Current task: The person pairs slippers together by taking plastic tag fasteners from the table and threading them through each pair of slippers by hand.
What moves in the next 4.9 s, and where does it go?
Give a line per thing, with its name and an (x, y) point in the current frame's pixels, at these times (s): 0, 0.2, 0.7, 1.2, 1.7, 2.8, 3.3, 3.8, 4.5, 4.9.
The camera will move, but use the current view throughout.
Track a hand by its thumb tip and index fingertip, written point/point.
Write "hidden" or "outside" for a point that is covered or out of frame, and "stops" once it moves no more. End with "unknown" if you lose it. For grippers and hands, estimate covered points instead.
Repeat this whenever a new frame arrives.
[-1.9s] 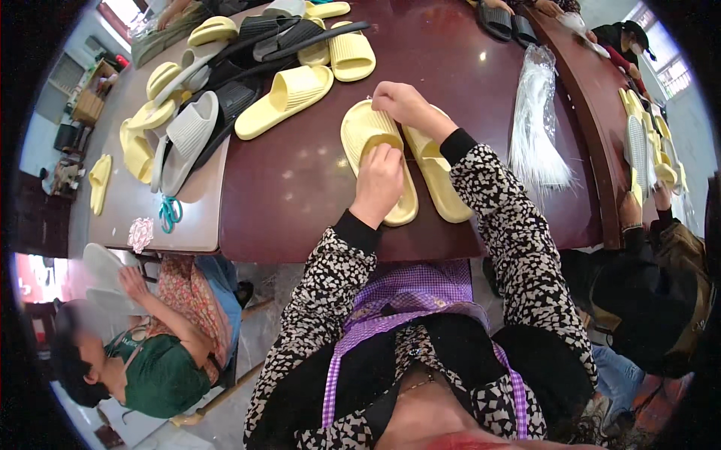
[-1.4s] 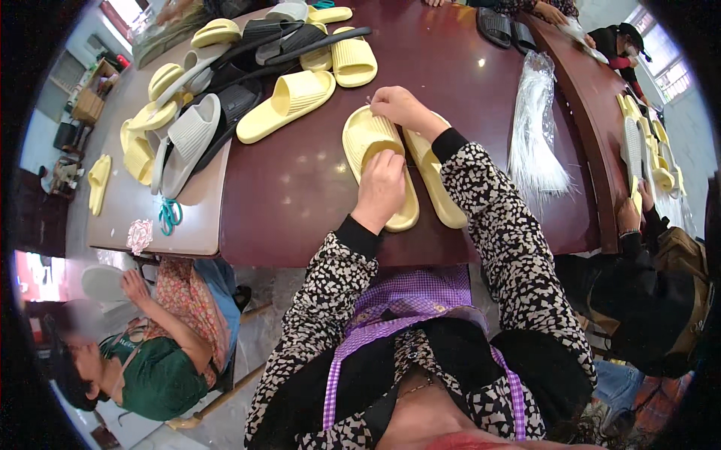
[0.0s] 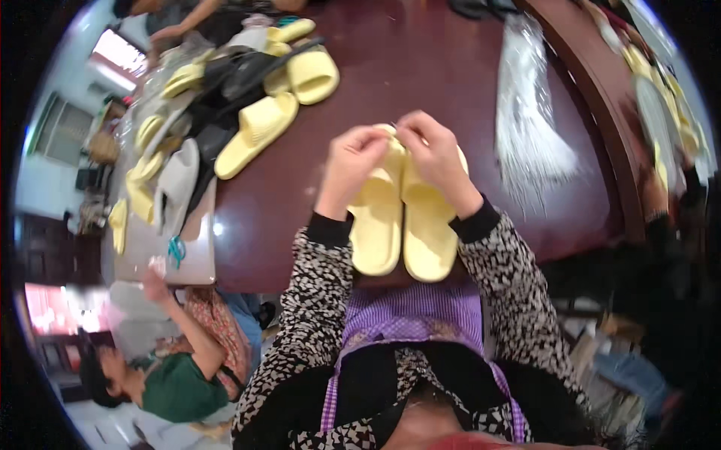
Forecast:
thin plastic tag fastener: (392, 130) (395, 131) (388, 142) (388, 142) (385, 143) (371, 142) (373, 148) (388, 145) stops
left hand: (383, 139)/(389, 135) (383, 142)/(387, 141) (376, 141)/(382, 140) (379, 142)/(385, 141) (377, 143)/(382, 142) (370, 149)/(371, 150) (373, 152)/(372, 155) (376, 146)/(383, 140) (363, 145)/(372, 139) (363, 145)/(372, 141)
right hand: (401, 131)/(401, 130) (406, 135)/(406, 134) (401, 147)/(402, 147) (400, 147)/(402, 147) (397, 147)/(397, 149) (392, 146)/(392, 143) (392, 149)/(392, 146) (395, 147)/(398, 139) stops

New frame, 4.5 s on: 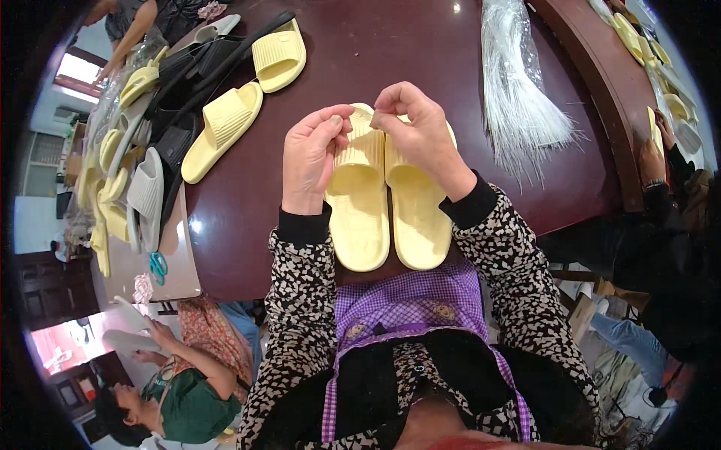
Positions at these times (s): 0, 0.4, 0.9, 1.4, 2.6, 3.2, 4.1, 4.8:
yellow slipper (left foot): (358, 191) (358, 191) (358, 191) (358, 191) (358, 191) (352, 156) (639, 73) (639, 73)
yellow slipper (right foot): (419, 197) (419, 197) (419, 197) (419, 197) (419, 197) (416, 133) (689, 109) (689, 109)
light grey slipper (left foot): hidden hidden hidden hidden (204, 197) (208, 194) (201, 198) (287, 151)
light grey slipper (right foot): hidden hidden hidden hidden (255, 169) (255, 170) (245, 180) (353, 148)
thin plastic tag fastener: (363, 111) (363, 112) (368, 89) (369, 89) (377, 82) (366, 76) hidden hidden
left hand: (338, 118)/(348, 110) (338, 117)/(347, 111) (316, 108)/(323, 141) (305, 108)/(318, 135) (272, 146)/(271, 141) (198, 220)/(182, 220) (214, 155)/(194, 153) (274, 161)/(241, 147)
right hand: (378, 117)/(381, 108) (380, 114)/(381, 106) (402, 83)/(392, 94) (408, 79)/(390, 95) (409, 125)/(409, 127) (371, 138)/(392, 140) (519, 117)/(516, 108) (503, 164)/(502, 155)

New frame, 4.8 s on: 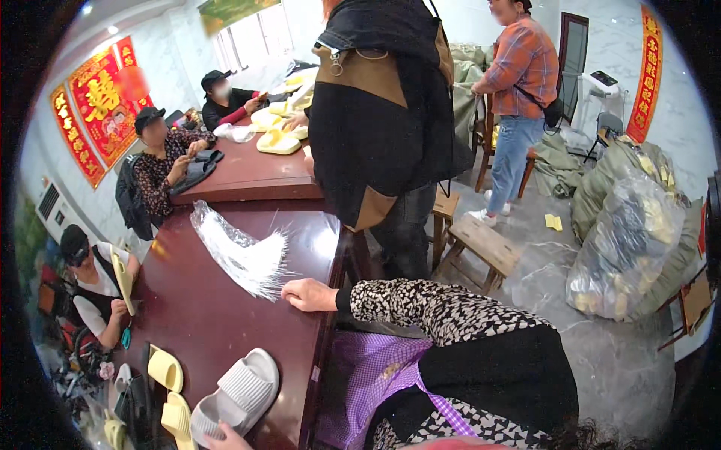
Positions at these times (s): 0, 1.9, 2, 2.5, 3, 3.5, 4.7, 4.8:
light grey slipper (left foot): (220, 414) (206, 374) stops
light grey slipper (right foot): (249, 382) (239, 340) (239, 341) (245, 348) (246, 348) (246, 350) (195, 379) (195, 379)
left hand: (220, 424)/(200, 433) (216, 390)/(196, 397) (216, 389)/(196, 395) (218, 393)/(194, 397) (215, 396)/(193, 398) (102, 326)/(80, 276) unknown
right hand: (290, 298)/(285, 296) (263, 324)/(257, 320) (262, 324)/(257, 320) (274, 326)/(267, 312) (285, 328)/(275, 319) (287, 330)/(277, 323) (242, 274)/(235, 280) (203, 253)/(199, 272)

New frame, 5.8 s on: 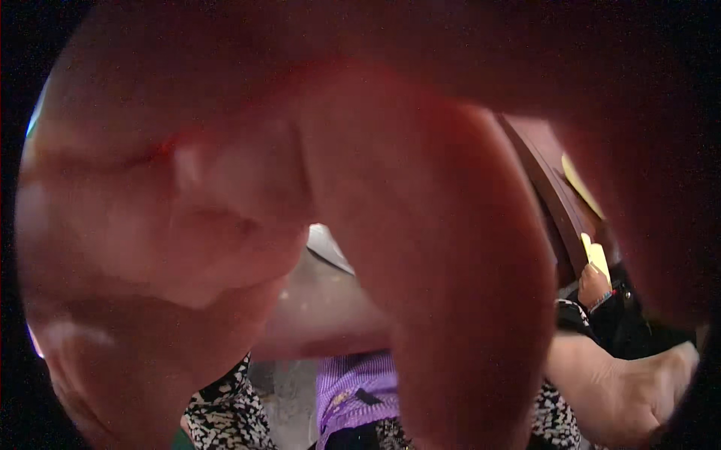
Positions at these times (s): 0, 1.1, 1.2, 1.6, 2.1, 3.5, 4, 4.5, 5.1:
light grey slipper (left foot): hidden (340, 227) (340, 228) (342, 229) (299, 257) (323, 256) stops
light grey slipper (right foot): (357, 286) (357, 286) (360, 299) (376, 281) (433, 259) (426, 262) (409, 261) (400, 257) (400, 257)
thin plastic tag fastener: hidden hidden hidden hidden hidden hidden (477, 276) (465, 282) (453, 288)
left hand: (182, 238)/(168, 101) (334, 242)/(304, 215) (338, 239)/(304, 213) (342, 245)/(308, 219) (278, 267)/(251, 237) (417, 330)/(424, 307) (418, 326)/(421, 305) (446, 304)/(445, 292) (441, 296)/(442, 291)
right hand: (647, 406)/(622, 428) (442, 277)/(446, 258) (438, 277)/(440, 257) (437, 269)/(441, 248) (488, 251)/(493, 231) (483, 251)/(484, 243) (490, 258)/(490, 251) (474, 290)/(473, 280) (471, 282)/(474, 261)

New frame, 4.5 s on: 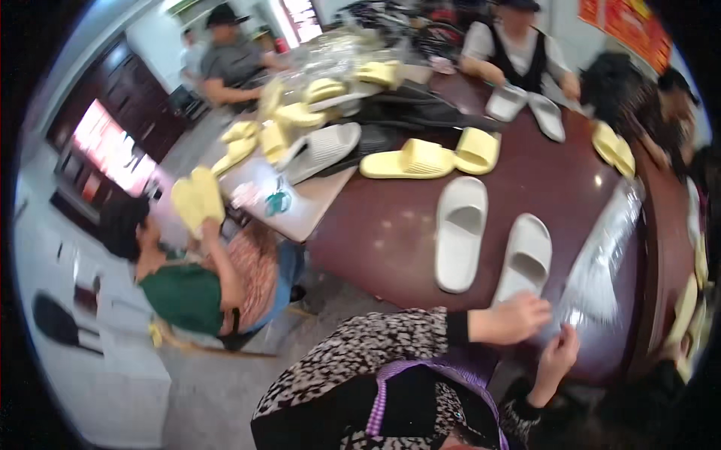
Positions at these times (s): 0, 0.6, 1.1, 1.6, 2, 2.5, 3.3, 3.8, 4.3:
thin plastic tag fastener: (557, 321) (548, 319) (526, 319) (499, 330) (477, 318) (480, 261) (494, 302) (513, 282) (510, 293)
left hand: (533, 330)/(539, 319) (535, 319)/(538, 316) (512, 300)/(518, 300) (477, 302)/(484, 301) (450, 280)/(453, 278) (448, 236)/(452, 231) (480, 240)/(484, 237) (496, 280)/(500, 269) (505, 284)/(511, 282)
right hand: (556, 333)/(561, 324) (562, 324)/(575, 307) (563, 286)/(582, 262) (563, 282)/(580, 263) (564, 278)/(579, 263) (564, 280)/(581, 265) (502, 311)/(497, 299) (523, 295)/(527, 288) (512, 305)/(515, 301)

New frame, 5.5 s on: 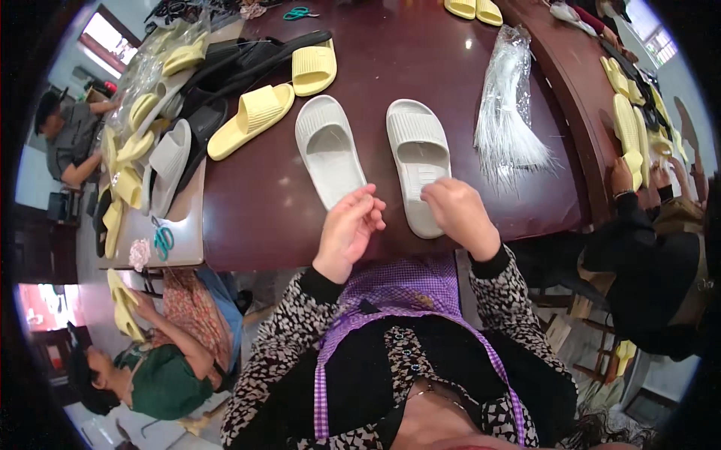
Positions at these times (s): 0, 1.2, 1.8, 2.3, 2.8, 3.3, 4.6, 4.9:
light grey slipper (left foot): (330, 154) (330, 154) (339, 162) (336, 168) (343, 163) (359, 205) stops
light grey slipper (right foot): (420, 165) (422, 174) (413, 180) (417, 194) stops
thin plastic tag fastener: (400, 198) (413, 127) (376, 115) (321, 105) (339, 89) (366, 105) (357, 123) (357, 123)
left hand: (366, 197)/(372, 190) (368, 158)/(367, 156) (357, 149)/(357, 143) (345, 148)/(342, 146) (343, 146)/(347, 145) (363, 110)/(367, 110) (351, 125)/(353, 127) (349, 124)/(353, 126)
right hand: (429, 199)/(430, 197) (434, 111)/(440, 114) (386, 85)/(386, 87) (328, 112)/(325, 109) (352, 99)/(351, 92) (367, 124)/(369, 116) stops

